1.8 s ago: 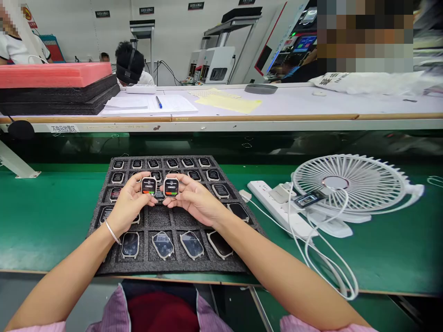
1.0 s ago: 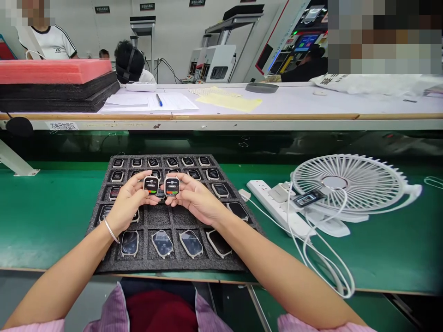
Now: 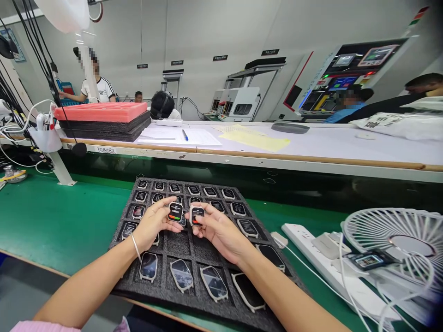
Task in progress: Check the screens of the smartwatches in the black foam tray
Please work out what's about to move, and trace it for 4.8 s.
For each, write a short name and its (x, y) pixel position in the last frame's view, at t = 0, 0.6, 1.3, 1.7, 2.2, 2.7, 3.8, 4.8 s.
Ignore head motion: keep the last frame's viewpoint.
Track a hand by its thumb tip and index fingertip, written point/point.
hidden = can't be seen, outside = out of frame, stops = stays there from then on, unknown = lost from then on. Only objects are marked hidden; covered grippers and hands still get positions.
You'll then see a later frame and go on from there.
silver smartwatch body: (176, 211) (175, 207) (174, 213) (169, 212) (175, 210) (180, 239) stops
silver smartwatch body: (197, 215) (200, 209) (200, 214) (197, 214) (198, 212) (203, 245) stops
silver smartwatch body: hidden hidden hidden hidden hidden hidden (233, 226) (173, 207)
silver smartwatch body: (271, 256) (271, 256) (271, 256) (271, 256) (271, 256) hidden (257, 238) (188, 210)
left hand: (170, 208)/(176, 197) (170, 208)/(175, 196) (173, 208)/(176, 200) (181, 213)/(177, 203) (186, 223)/(176, 198) (183, 251)/(183, 233) (238, 233)/(232, 225) (178, 212)/(179, 199)
right hand: (193, 216)/(191, 205) (197, 220)/(195, 204) (195, 215)/(193, 204) (195, 214)/(191, 205) (196, 226)/(193, 199) (205, 256)/(198, 238) (253, 240)/(257, 243) (195, 214)/(185, 202)

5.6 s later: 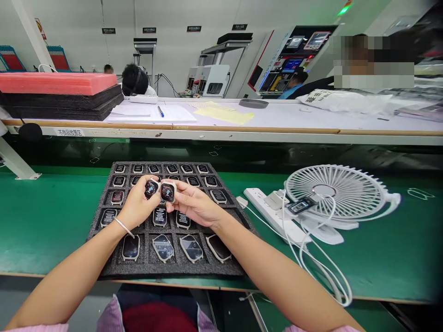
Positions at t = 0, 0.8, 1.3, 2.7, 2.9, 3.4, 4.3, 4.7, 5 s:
silver smartwatch body: (167, 192) (169, 192) (169, 192) (170, 191) (169, 189) (175, 188) stops
left hand: (161, 192)/(159, 179) (161, 193)/(160, 180) (161, 193)/(160, 180) (161, 193)/(160, 180) (163, 189)/(159, 181) (156, 179)/(158, 177) (160, 192)/(160, 181) (163, 191)/(160, 180) (164, 195)/(161, 179)
right hand: (173, 194)/(161, 182) (176, 195)/(163, 183) (175, 195)/(163, 183) (176, 195)/(164, 183) (174, 190)/(164, 180) (175, 182)/(170, 179) (173, 191)/(171, 181) (174, 194)/(171, 180) (173, 196)/(172, 179)

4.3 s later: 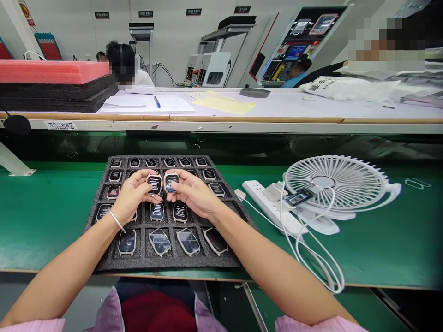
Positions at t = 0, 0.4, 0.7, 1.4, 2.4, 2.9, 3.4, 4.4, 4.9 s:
silver smartwatch body: (154, 184) (154, 184) (155, 183) (157, 186) (155, 184) (183, 237) hidden (154, 181) (154, 178)
left hand: (155, 186)/(156, 175) (158, 185)/(155, 174) (159, 189)/(156, 173) (155, 186)/(158, 176) (160, 186)/(157, 175) (186, 279)/(198, 209) unknown

